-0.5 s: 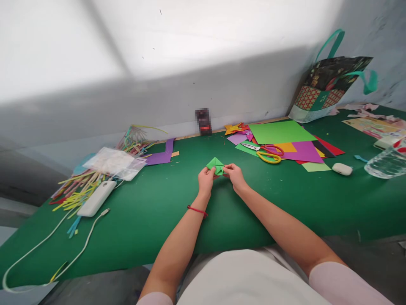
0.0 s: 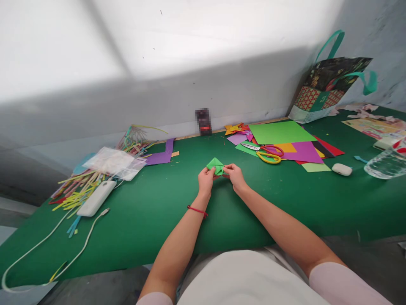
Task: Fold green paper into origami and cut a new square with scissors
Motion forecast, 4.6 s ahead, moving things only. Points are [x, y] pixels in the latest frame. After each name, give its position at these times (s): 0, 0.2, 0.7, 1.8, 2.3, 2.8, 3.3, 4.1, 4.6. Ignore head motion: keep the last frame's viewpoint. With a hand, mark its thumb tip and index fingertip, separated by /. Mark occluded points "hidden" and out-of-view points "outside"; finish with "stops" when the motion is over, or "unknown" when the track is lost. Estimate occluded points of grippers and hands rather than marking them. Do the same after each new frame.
left hand: [217, 166]/[214, 171] [219, 167]/[216, 171] [219, 167]/[216, 168] [216, 164]/[214, 165] [222, 169]/[215, 156] [222, 170]/[217, 158] stops

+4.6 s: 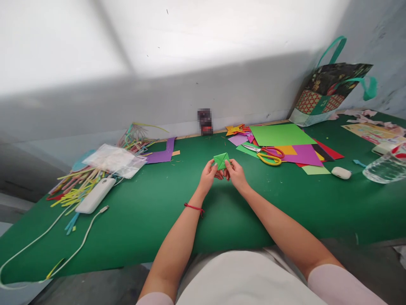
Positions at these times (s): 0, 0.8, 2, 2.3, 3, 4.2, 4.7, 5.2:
small folded green origami: [221, 161] [218, 163] [221, 161] [220, 164] [219, 164] [218, 162] [208, 160] [207, 159]
left hand: [218, 162]/[220, 160] [222, 168]/[216, 159] [220, 164]/[218, 160] [206, 157]/[214, 159] [217, 163]/[215, 169] [211, 162]/[213, 160] [195, 168]/[196, 163] [199, 169]/[201, 164]
right hand: [225, 160]/[225, 167] [223, 163]/[223, 171] [221, 163]/[226, 171] [225, 166]/[221, 163] [224, 160]/[223, 161] [221, 167]/[221, 163] [214, 161]/[214, 161] [262, 154]/[262, 151]

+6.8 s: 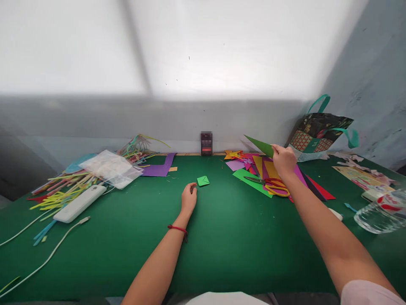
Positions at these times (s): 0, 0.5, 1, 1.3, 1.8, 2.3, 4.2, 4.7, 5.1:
large light green paper sheet: [261, 147] [198, 180] [204, 180] [205, 179] [217, 194] [239, 175] [212, 183] [218, 189] [218, 203]
left hand: [195, 187]/[197, 184] [180, 179]/[188, 176] [190, 189]/[192, 182] [189, 183]/[192, 180] [198, 188]/[198, 180] [217, 209]/[221, 193] unknown
right hand: [273, 148]/[272, 146] [222, 201]/[212, 204] [231, 203]/[224, 196] [230, 199]/[227, 189] [230, 192]/[228, 194] [244, 185]/[244, 184] [234, 184]/[229, 175] [232, 187]/[234, 177] [241, 202]/[233, 198]

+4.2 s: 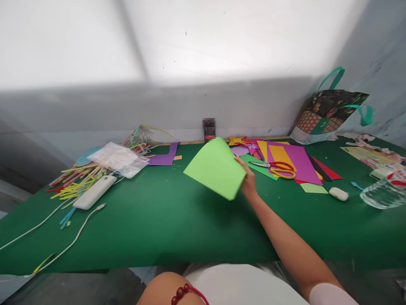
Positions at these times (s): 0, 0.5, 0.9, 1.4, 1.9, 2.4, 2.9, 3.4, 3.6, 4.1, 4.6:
large light green paper sheet: [217, 168] [222, 174] [223, 187] [229, 184] [224, 174] [224, 174] [224, 173] [224, 174] [227, 176] [230, 181] [230, 180]
right hand: [238, 168]/[233, 159] [237, 172]/[238, 162] [246, 185]/[237, 181] [245, 188]/[242, 189] [228, 175]/[240, 172] [228, 175]/[238, 174] [227, 175]/[234, 176] [229, 172]/[232, 175] [232, 176]/[236, 179] [236, 180]/[240, 184] [234, 179]/[239, 183]

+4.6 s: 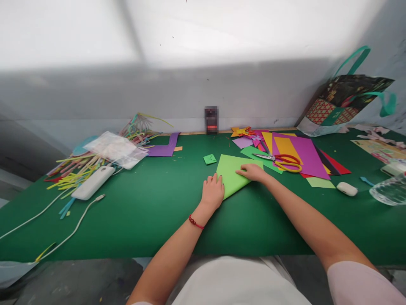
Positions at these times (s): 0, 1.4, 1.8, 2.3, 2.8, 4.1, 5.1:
large light green paper sheet: [232, 173] [232, 173] [236, 171] [236, 171] [236, 169] [234, 176] [242, 171]
left hand: [222, 184]/[221, 177] [222, 186]/[222, 176] [221, 185]/[222, 176] [222, 185]/[221, 175] [222, 185]/[222, 176] [207, 198]/[208, 203] [204, 185]/[204, 187]
right hand: [236, 171]/[241, 175] [237, 170]/[240, 172] [260, 163]/[261, 165] [251, 171]/[254, 175] [225, 179]/[223, 177] [221, 166]/[223, 168] [232, 161]/[234, 161]

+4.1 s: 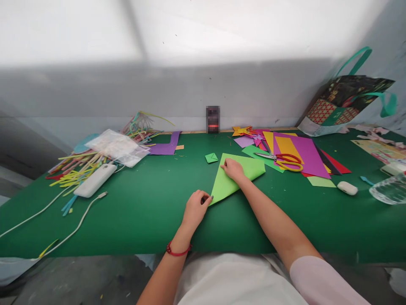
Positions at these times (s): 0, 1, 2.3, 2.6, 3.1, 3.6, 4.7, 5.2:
large light green paper sheet: [236, 175] [244, 170] stops
left hand: [209, 197]/[210, 201] [206, 184]/[205, 186] [230, 192]/[223, 177] [231, 197]/[225, 180] [229, 195]/[222, 180] [229, 195]/[222, 180] [232, 200]/[224, 181] [212, 185]/[211, 181]
right hand: [222, 165]/[224, 167] [234, 160]/[235, 160] stops

